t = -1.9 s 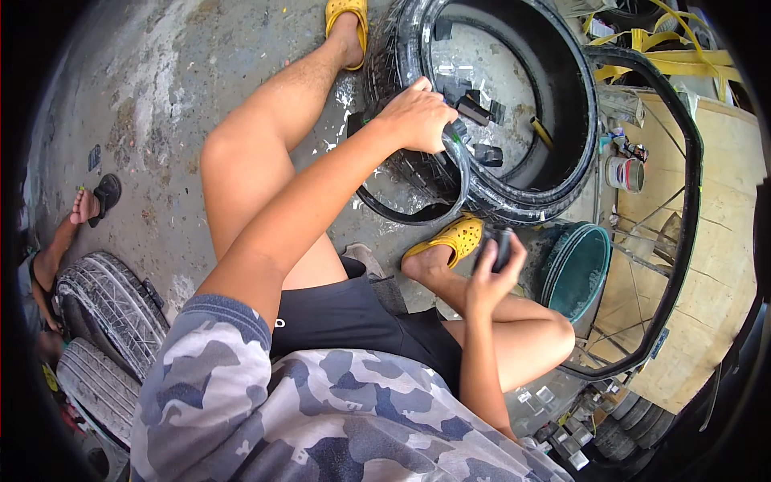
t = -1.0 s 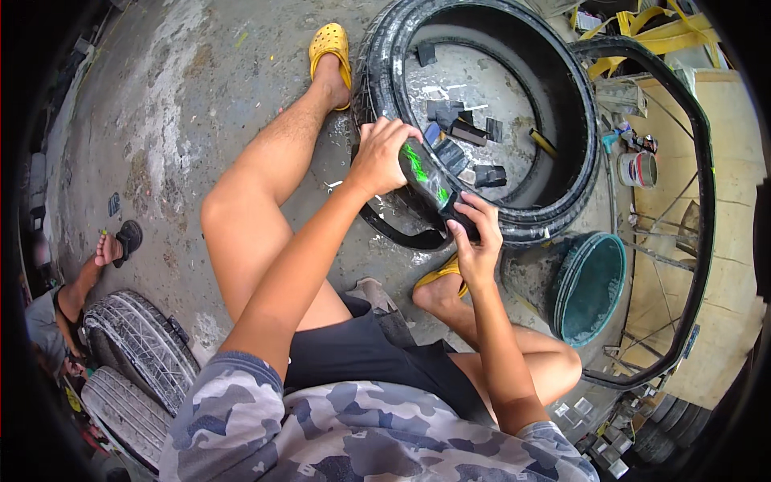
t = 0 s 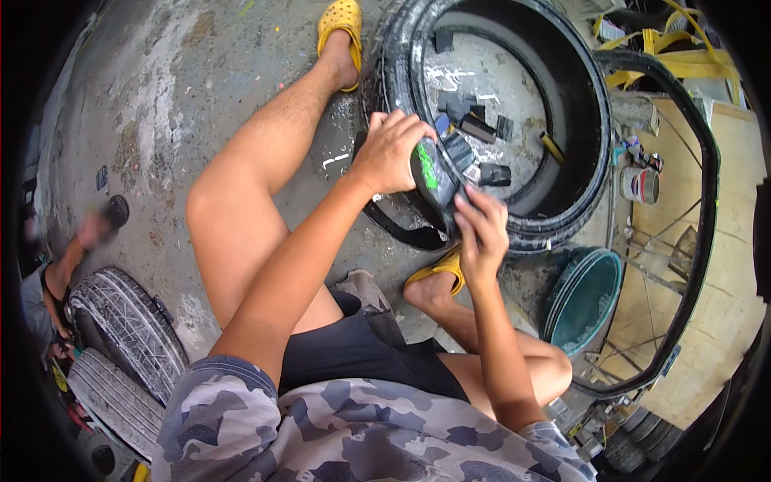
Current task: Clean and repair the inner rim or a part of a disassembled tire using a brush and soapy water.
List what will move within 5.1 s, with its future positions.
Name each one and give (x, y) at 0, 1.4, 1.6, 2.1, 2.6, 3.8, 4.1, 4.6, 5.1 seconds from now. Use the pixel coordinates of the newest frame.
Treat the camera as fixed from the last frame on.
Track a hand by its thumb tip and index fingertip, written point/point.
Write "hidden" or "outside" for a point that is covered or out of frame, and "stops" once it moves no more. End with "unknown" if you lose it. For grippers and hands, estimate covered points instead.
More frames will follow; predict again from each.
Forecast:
curved black trim piece with green patches: (437, 193) (445, 188) (447, 191) (442, 194) (431, 180) (390, 207) (391, 204) (445, 202) (449, 208)
black sanding block: (469, 213) (468, 179) (472, 214) (549, 229) (604, 264) (516, 260) (533, 262) (570, 304) (582, 291)
left hand: (424, 165)/(429, 143) (427, 158)/(436, 139) (426, 158)/(436, 141) (421, 160)/(432, 141) (409, 146)/(419, 128) (380, 163)/(386, 141) (377, 157)/(381, 136) (424, 163)/(436, 144) (433, 169)/(436, 147)
right hand: (455, 214)/(455, 196) (464, 185)/(461, 168) (462, 212)/(462, 195) (568, 223)/(562, 201) (616, 253)/(617, 252) (524, 244)/(516, 246) (529, 247)/(524, 257) (560, 308)/(570, 304) (573, 284)/(584, 280)

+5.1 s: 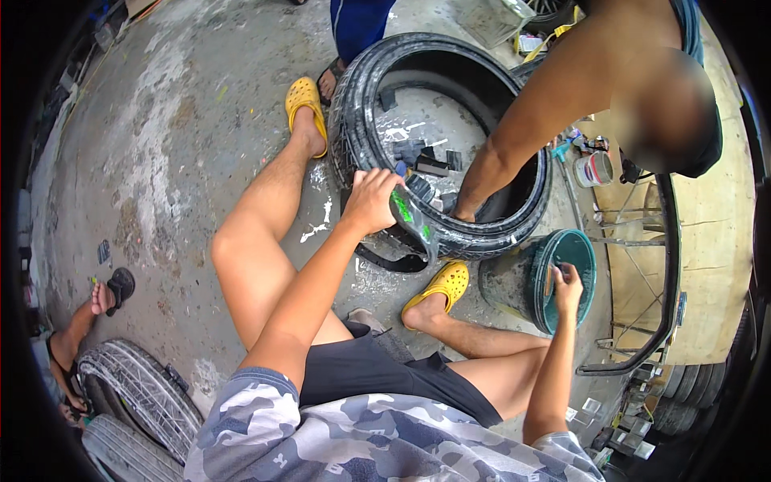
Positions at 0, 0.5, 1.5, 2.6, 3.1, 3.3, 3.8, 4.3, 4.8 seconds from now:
black sanding block: (563, 275) (448, 241) (437, 216) (451, 245) (432, 195) (439, 229) (432, 188) (433, 222) (430, 190)
left hand: (402, 204)/(400, 186) (405, 205)/(402, 186) (396, 198)/(400, 183) (399, 200)/(403, 185) (404, 196)/(406, 186) (402, 200)/(405, 186) (406, 197)/(412, 174) (401, 199)/(412, 158) (405, 200)/(415, 155)
right hand: (552, 272)/(562, 265) (439, 240)/(448, 229) (426, 206)/(427, 200) (435, 223)/(436, 221) (423, 194)/(426, 195) (424, 214)/(428, 213) (422, 186)/(426, 188) (417, 207)/(420, 207) (415, 188)/(419, 189)

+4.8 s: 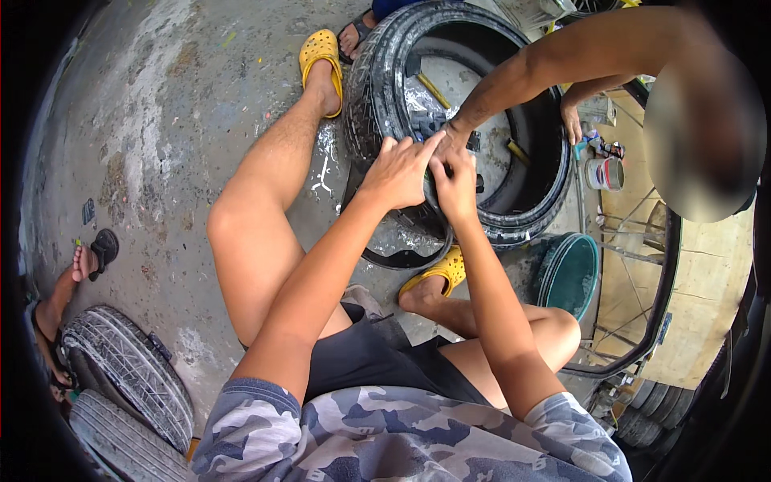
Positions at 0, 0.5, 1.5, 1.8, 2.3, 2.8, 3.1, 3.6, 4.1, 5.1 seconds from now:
black sanding block: (446, 171) (439, 192) (443, 183) (444, 178) (448, 214) (444, 170) (446, 193) (441, 183) (450, 218) (449, 231)
left hand: (417, 178)/(434, 131) (412, 176)/(431, 140) (416, 177)/(429, 149) (417, 178)/(431, 146) (418, 181)/(430, 144) (416, 179)/(432, 142) (416, 181)/(432, 145) (412, 179)/(431, 140) (415, 184)/(432, 143) (410, 182)/(419, 167)
right hand: (430, 167)/(434, 168) (428, 178)/(432, 174) (434, 184)/(435, 171) (435, 182)/(434, 171) (435, 204)/(434, 192) (431, 174)/(430, 163) (435, 192)/(435, 180) (431, 183)/(430, 174) (433, 210)/(433, 197) (440, 220)/(442, 207)

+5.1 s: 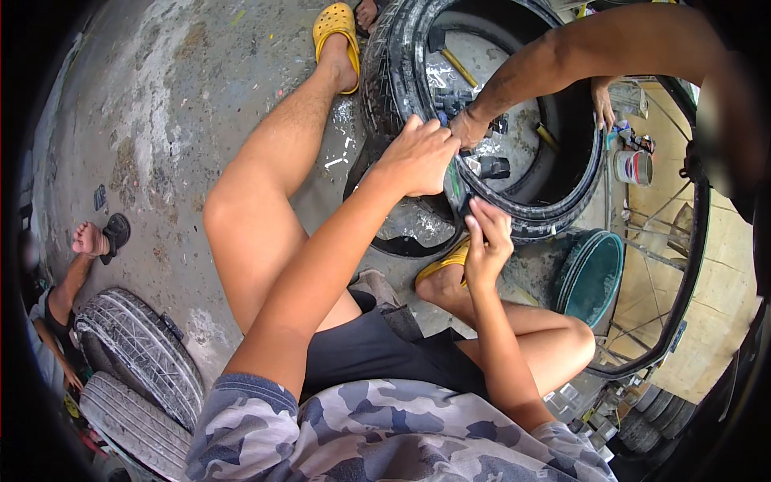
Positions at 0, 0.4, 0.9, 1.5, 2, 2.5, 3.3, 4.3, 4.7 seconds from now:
curved black trim piece with green patches: (457, 195) (454, 200) (437, 175) (438, 178) (442, 195) (440, 188) (439, 187) (433, 184) (428, 184)
black sanding block: (476, 221) (475, 224) (461, 183) (467, 182) (472, 231) (464, 208) (458, 165) (452, 162) (448, 168)
left hand: (437, 164)/(447, 148) (438, 165)/(445, 148) (435, 165)/(441, 146) (433, 165)/(439, 144) (428, 173)/(437, 151) (442, 170)/(448, 148) (444, 168)/(463, 120) (443, 170)/(465, 124) (439, 171)/(461, 128)
right hand: (467, 208)/(471, 195) (464, 212)/(470, 198) (452, 186)/(458, 173) (457, 183)/(466, 173) (452, 215)/(463, 204) (449, 199)/(456, 191) (445, 161)/(451, 155) (441, 160)/(445, 154) (439, 166)/(443, 160)

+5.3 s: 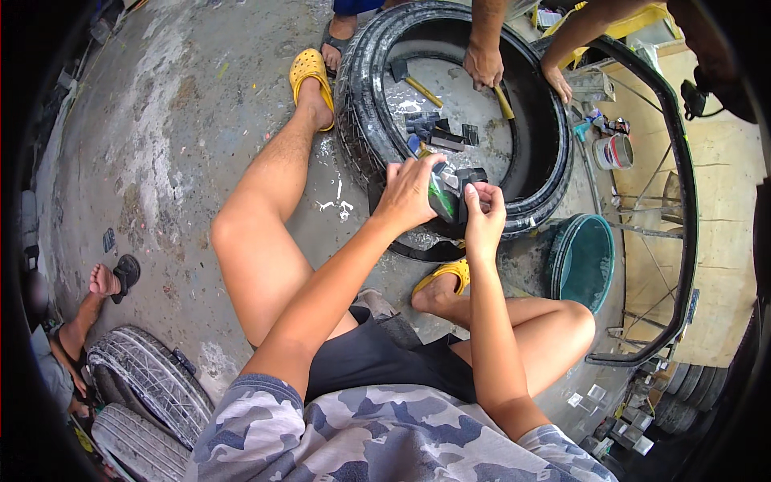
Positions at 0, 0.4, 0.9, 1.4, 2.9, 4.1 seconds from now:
curved black trim piece with green patches: (447, 210) (442, 205) (443, 212) (435, 210) (439, 225) (440, 224)
black sanding block: (472, 189) (467, 208) (462, 216) (456, 207) (461, 252) (477, 271)
left hand: (442, 201)/(441, 155) (428, 201)/(423, 177) (430, 207)/(426, 189) (429, 210)/(424, 193) (423, 213)/(422, 195) (418, 204)/(418, 184)
right hand: (463, 184)/(468, 184) (457, 201)/(466, 197) (454, 202)/(460, 198) (451, 196)/(455, 190) (454, 228)/(459, 227) (475, 260)/(480, 261)

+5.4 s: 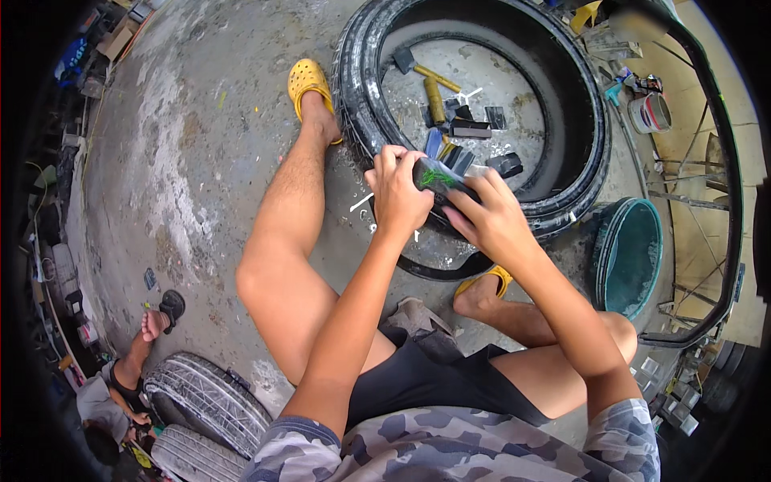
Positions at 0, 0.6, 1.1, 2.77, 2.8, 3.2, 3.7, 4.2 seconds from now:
curved black trim piece with green patches: (438, 187) (440, 197) (462, 210) (467, 220) stops
black sanding block: (465, 198) (471, 195) (499, 212) (500, 227) (497, 211) (490, 185) (498, 224) (491, 193)
left hand: (422, 190)/(420, 159) (433, 196)/(427, 144) (439, 217)/(434, 171) (454, 227)/(447, 181) stops
right hand: (455, 218)/(454, 198) (456, 197)/(461, 183) (483, 206)/(493, 201) (487, 218)/(492, 218) (482, 204)/(488, 204) (478, 185)/(487, 187) (480, 206)/(489, 206) (479, 190)/(487, 193)

